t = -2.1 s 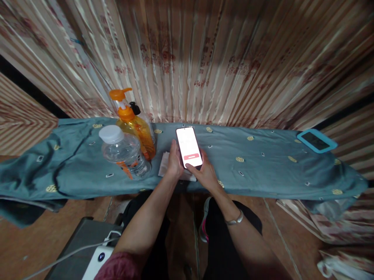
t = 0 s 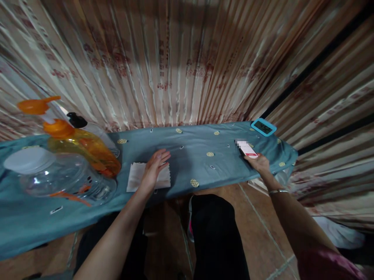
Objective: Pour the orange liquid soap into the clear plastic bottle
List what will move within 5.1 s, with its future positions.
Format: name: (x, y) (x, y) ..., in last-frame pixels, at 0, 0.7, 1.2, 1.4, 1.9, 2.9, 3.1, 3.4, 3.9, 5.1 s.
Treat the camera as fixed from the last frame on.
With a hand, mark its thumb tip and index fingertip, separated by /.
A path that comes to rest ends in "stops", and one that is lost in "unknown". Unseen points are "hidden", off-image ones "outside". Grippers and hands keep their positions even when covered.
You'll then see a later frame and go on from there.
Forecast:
smartphone: (247, 149) (258, 144) stops
orange soap bottle: (89, 153) (89, 153) (89, 153) (89, 153) (89, 153) (89, 153) (89, 153) (89, 153) (89, 153) (142, 157)
orange pump dispenser with tube: (59, 128) (59, 128) (59, 128) (59, 128) (59, 128) (59, 128) (59, 128) (59, 128) (59, 128) (144, 136)
clear plastic bottle: (69, 180) (69, 180) (69, 180) (69, 180) (69, 180) (69, 180) (69, 180) (73, 184) (81, 180) (72, 183)
white bottle cap: (29, 160) (29, 160) (29, 160) (29, 160) (29, 160) (29, 160) (29, 160) (47, 162) (60, 160) (26, 163)
left hand: (160, 151)/(165, 151) (157, 149)/(162, 150) (156, 149)/(161, 150) (159, 154)/(164, 153) (163, 169)/(164, 163) (91, 222)/(30, 210) (92, 186)/outside (93, 175)/(8, 187) (101, 180)/(46, 184) (157, 164)/(125, 142)
right hand: (245, 155)/(252, 154) (255, 150)/(261, 149) (255, 152)/(265, 148) (247, 156)/(257, 152) (214, 166)/(217, 159) (158, 162)/(162, 153) (158, 162)/(162, 153) (161, 163)/(164, 154) (104, 154)/(110, 135) (130, 139)/(136, 137)

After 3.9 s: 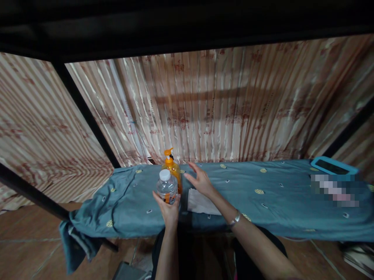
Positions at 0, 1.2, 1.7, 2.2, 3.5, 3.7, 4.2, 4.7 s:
orange soap bottle: (174, 173) (205, 180) (204, 180) (209, 176) (207, 178) (206, 179) stops
orange pump dispenser with tube: (169, 161) (207, 165) (203, 163) (207, 163) (209, 163) (209, 165) (209, 164) (216, 157)
left hand: (178, 193)/(153, 189) (214, 188)/(192, 169) (210, 183)/(197, 173) unknown
right hand: (183, 175)/(186, 164) (202, 166)/(203, 166) (201, 163)/(200, 164) (203, 169)/(204, 160) (207, 168)/(207, 161) (204, 170)/(210, 163) (205, 168)/(205, 162) (212, 160)/(211, 159)

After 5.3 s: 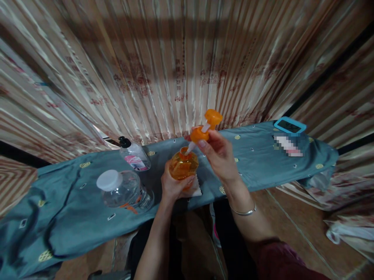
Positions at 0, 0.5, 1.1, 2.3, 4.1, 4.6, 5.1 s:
orange soap bottle: (183, 166) (184, 167) (182, 166) (184, 184) stops
orange pump dispenser with tube: (200, 135) (205, 135) outside (238, 163) stops
left hand: (193, 175)/(176, 160) (192, 175)/(176, 160) (190, 172)/(175, 159) (144, 218)/(97, 214) (145, 185)/(118, 182) stops
right hand: (192, 144)/(192, 139) (200, 143)/(199, 131) outside (239, 174)/(242, 165) (94, 195)/(109, 179) (90, 193)/(102, 177) (92, 190)/(99, 176)

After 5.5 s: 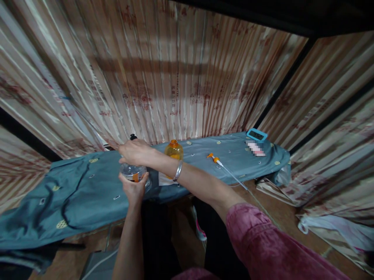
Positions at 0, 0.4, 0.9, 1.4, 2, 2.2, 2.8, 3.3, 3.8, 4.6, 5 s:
clear plastic bottle: (134, 175) (134, 170) (132, 171) (134, 177) (163, 182) (179, 188) (211, 191) (211, 178) (202, 171) stops
white bottle cap: hidden (148, 156) (208, 164) (208, 164) (215, 164) (215, 164) hidden hidden hidden hidden hidden
left hand: (146, 173)/(124, 170) (147, 173)/(124, 170) (146, 172)/(123, 170) (149, 176)/(127, 172) (179, 189)/(167, 185) (197, 197)/(185, 187) (205, 202)/(199, 172) (177, 152)/(160, 138) (180, 161)/(171, 150) (180, 164)/(171, 155) (180, 164)/(171, 156)
right hand: (120, 161)/(120, 155) (142, 164)/(144, 153) (203, 161)/(206, 161) (204, 165)/(207, 161) (198, 182)/(189, 180) (203, 187)/(177, 198) (230, 200)/(208, 199) (227, 185)/(212, 180) (218, 176)/(208, 174) (218, 179)/(208, 175) (220, 179)/(209, 175)

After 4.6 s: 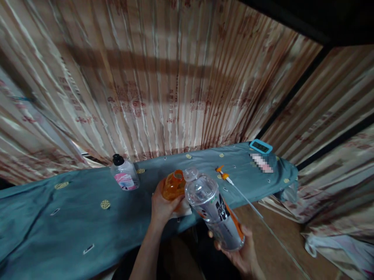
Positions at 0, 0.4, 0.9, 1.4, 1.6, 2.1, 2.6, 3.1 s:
clear plastic bottle: (213, 210) (214, 209) (213, 207) (214, 209) (217, 211) (224, 211) (228, 212) (227, 212)
right hand: (239, 225)/(221, 213) (241, 225)/(223, 213) (239, 223)/(222, 211) (239, 225)/(223, 214) (243, 225)/(226, 214) (252, 225)/(235, 216) (254, 226)/(239, 218) (255, 225)/(239, 216)

